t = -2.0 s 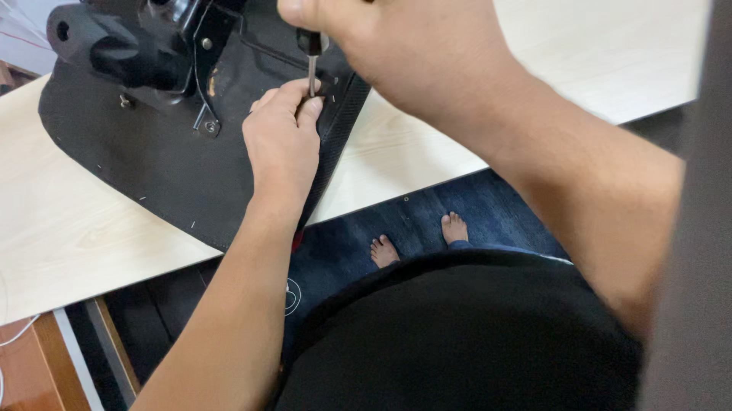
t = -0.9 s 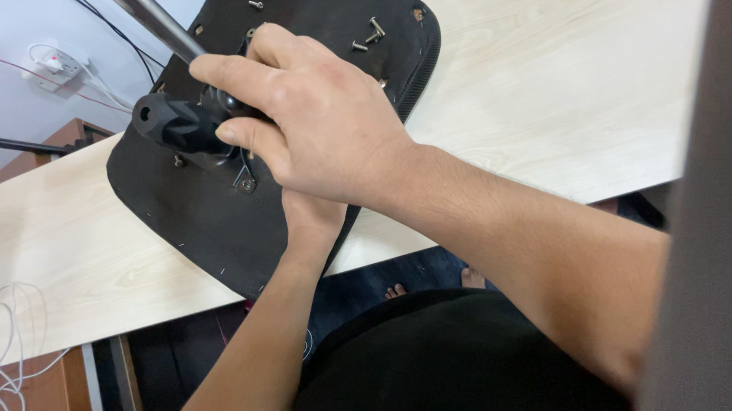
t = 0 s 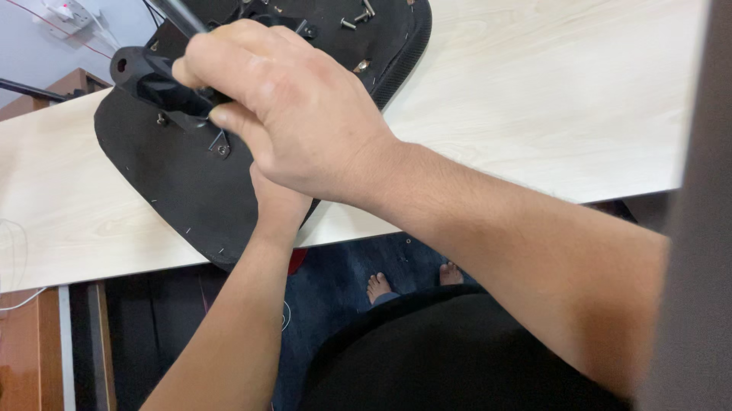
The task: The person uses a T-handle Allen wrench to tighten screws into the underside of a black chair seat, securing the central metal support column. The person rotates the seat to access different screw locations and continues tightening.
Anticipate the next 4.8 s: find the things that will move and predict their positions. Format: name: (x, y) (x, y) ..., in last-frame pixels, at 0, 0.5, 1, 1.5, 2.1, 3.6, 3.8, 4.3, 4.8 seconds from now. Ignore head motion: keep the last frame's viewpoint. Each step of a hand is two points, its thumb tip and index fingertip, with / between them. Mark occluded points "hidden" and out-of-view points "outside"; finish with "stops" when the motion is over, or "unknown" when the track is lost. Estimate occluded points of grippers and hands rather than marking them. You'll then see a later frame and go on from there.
black-handled screwdriver-style wrench: (220, 99) (234, 106) (225, 100) (212, 87) (209, 96) (214, 64) (213, 97) (219, 96) (218, 83)
left hand: (326, 134)/(301, 113) (328, 127)/(296, 89) (321, 132)/(309, 111) (312, 142)/(309, 136) (320, 140)/(299, 116) (330, 137)/(306, 125) (336, 135)/(307, 107) (337, 133)/(313, 96) (339, 135)/(313, 108)
right hand: (210, 101)/(197, 79) (211, 113)/(208, 92) (223, 124)/(204, 95) (221, 112)/(187, 72) (207, 109)/(178, 89) (220, 82)/(189, 60) (197, 122)/(190, 80) (202, 124)/(192, 87) (206, 107)/(190, 70)

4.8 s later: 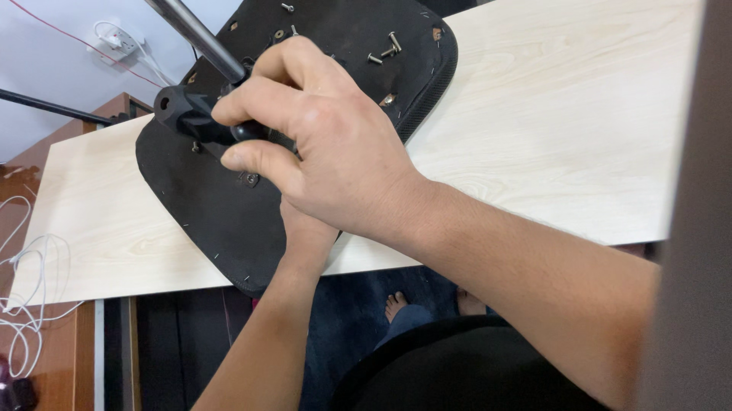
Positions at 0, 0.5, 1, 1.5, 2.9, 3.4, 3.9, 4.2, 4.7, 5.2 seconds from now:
black-handled screwdriver-style wrench: (248, 131) (244, 136) (238, 131) (252, 112) (241, 119) (238, 124) (250, 125) (248, 114) (244, 117) (240, 120)
left hand: (357, 166)/(334, 139) (357, 167)/(326, 128) (352, 172)/(319, 147) (344, 170)/(328, 158) (345, 172)/(325, 153) (348, 167)/(324, 147) (349, 168)/(328, 154) (345, 171)/(329, 158) (347, 175)/(330, 164) (349, 173)/(333, 154)
right hand: (237, 152)/(225, 120) (242, 150)/(225, 134) (244, 139)/(213, 120) (256, 132)/(228, 107) (240, 142)/(213, 105) (236, 151)/(212, 117) (243, 149)/(224, 119) (256, 125)/(216, 97) (245, 134)/(216, 111) (250, 139)/(216, 103)

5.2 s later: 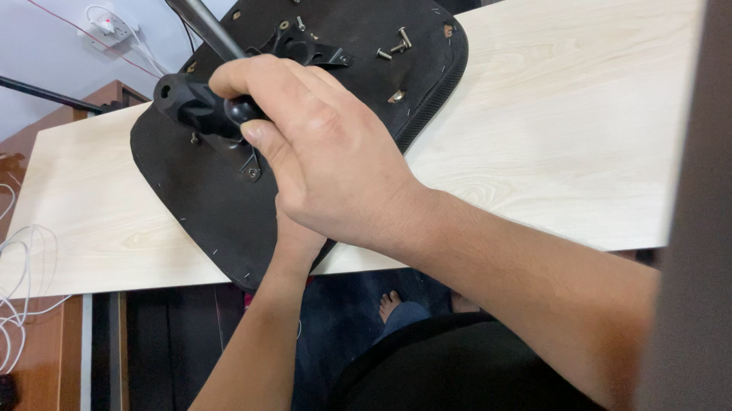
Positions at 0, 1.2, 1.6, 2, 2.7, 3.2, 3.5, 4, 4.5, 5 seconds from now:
black-handled screwdriver-style wrench: (241, 111) (246, 104) (242, 104) (242, 127) (279, 116) (278, 119) (279, 117) (283, 105) (278, 103) (272, 99)
left hand: (349, 169)/(333, 149) (318, 120)/(289, 119) (297, 125)/(283, 128) (315, 143)/(297, 141) (324, 148)/(318, 122) (336, 137)/(326, 106) (342, 135)/(322, 94) (337, 135)/(323, 102) (324, 131)/(319, 113) (338, 128)/(323, 118)
right hand: (251, 132)/(217, 92) (248, 139)/(231, 91) (250, 119)/(213, 66) (244, 141)/(216, 90) (277, 127)/(256, 82) (283, 145)/(260, 101) (284, 132)/(256, 90) (281, 122)/(259, 82) (282, 115)/(260, 77) (281, 120)/(255, 80)

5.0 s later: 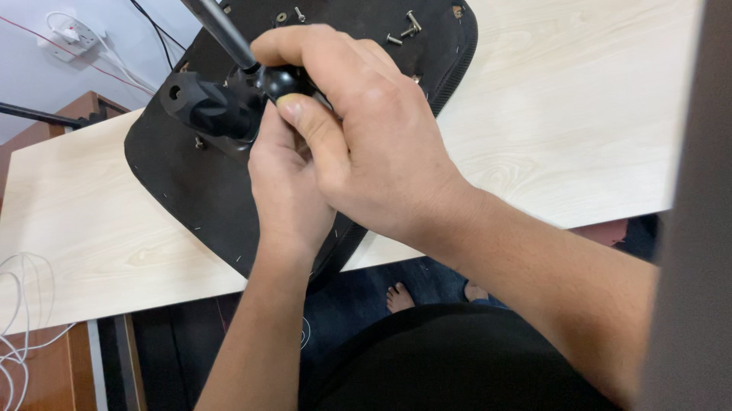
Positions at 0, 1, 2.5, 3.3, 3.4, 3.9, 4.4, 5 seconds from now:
black-handled screwdriver-style wrench: (281, 82) (261, 82) (272, 77) (272, 88) (269, 78) (271, 78) (278, 70) (269, 84)
left hand: (348, 111)/(330, 102) (336, 120)/(327, 126) (338, 117)/(322, 121) (348, 115)/(331, 107) (339, 115)/(326, 121) (346, 118)/(328, 125) (342, 108)/(334, 110) (333, 111)/(307, 104)
right hand: (295, 101)/(267, 59) (278, 106)/(253, 71) (290, 93)/(260, 36) (289, 104)/(256, 54) (286, 103)/(265, 53) (301, 98)/(260, 39) (299, 87)/(256, 39) (277, 114)/(260, 60)

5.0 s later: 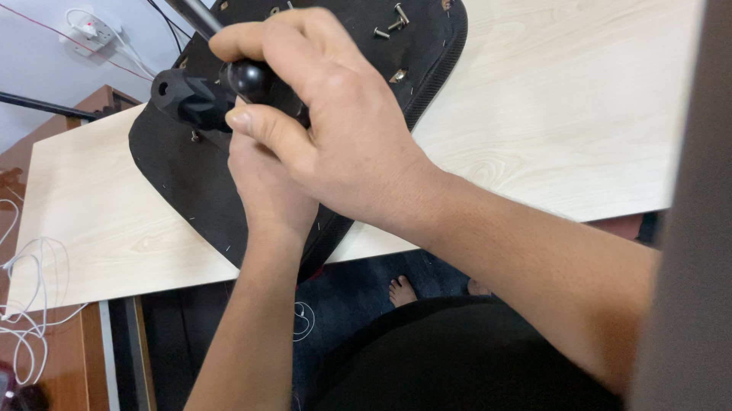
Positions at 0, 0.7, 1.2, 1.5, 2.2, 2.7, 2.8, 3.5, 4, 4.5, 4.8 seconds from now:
black-handled screwdriver-style wrench: (249, 79) (234, 76) (249, 81) (255, 96) (235, 79) (219, 80) (220, 92) (231, 63) (224, 65) (224, 69) (235, 71)
left hand: (318, 105)/(294, 99) (303, 105)/(304, 116) (312, 110)/(302, 119) (308, 108)/(284, 118) (313, 120)/(294, 127) (306, 115)/(289, 128) (308, 115)/(298, 124) (305, 103)/(291, 92) (292, 96)/(289, 110) (298, 101)/(289, 115) (303, 107)/(288, 118)
right hand: (254, 109)/(233, 55) (250, 105)/(215, 55) (260, 107)/(225, 57) (247, 113)/(211, 61) (241, 107)/(214, 55) (232, 116)/(196, 60) (235, 129)/(205, 72) (250, 88)/(232, 65) (239, 99)/(231, 64) (229, 101)/(238, 96) (226, 93)/(227, 88)

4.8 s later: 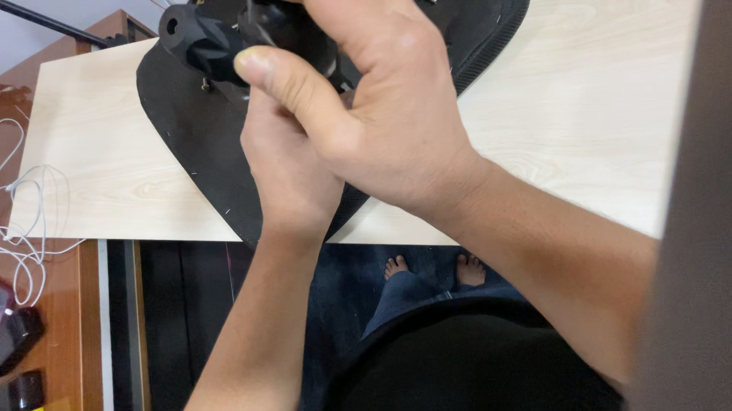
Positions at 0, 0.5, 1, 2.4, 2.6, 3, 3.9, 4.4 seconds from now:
black-handled screwdriver-style wrench: (278, 23) (269, 6) (263, 17) (256, 11) (271, 12) (251, 44) (278, 44) (273, 41)
left hand: (342, 76)/(323, 85) (335, 67)/(325, 53) (344, 79)/(339, 81) (340, 77)/(327, 73) (343, 82)/(319, 76) (339, 89)/(331, 91) (333, 99)/(314, 88) (347, 87)/(315, 80)
right hand: (270, 47)/(271, 41) (286, 48)/(283, 53) (290, 44)/outside (273, 60)/(264, 43) (255, 70)/(244, 19) (275, 46)/outside (269, 56)/outside (274, 69)/(253, 4)

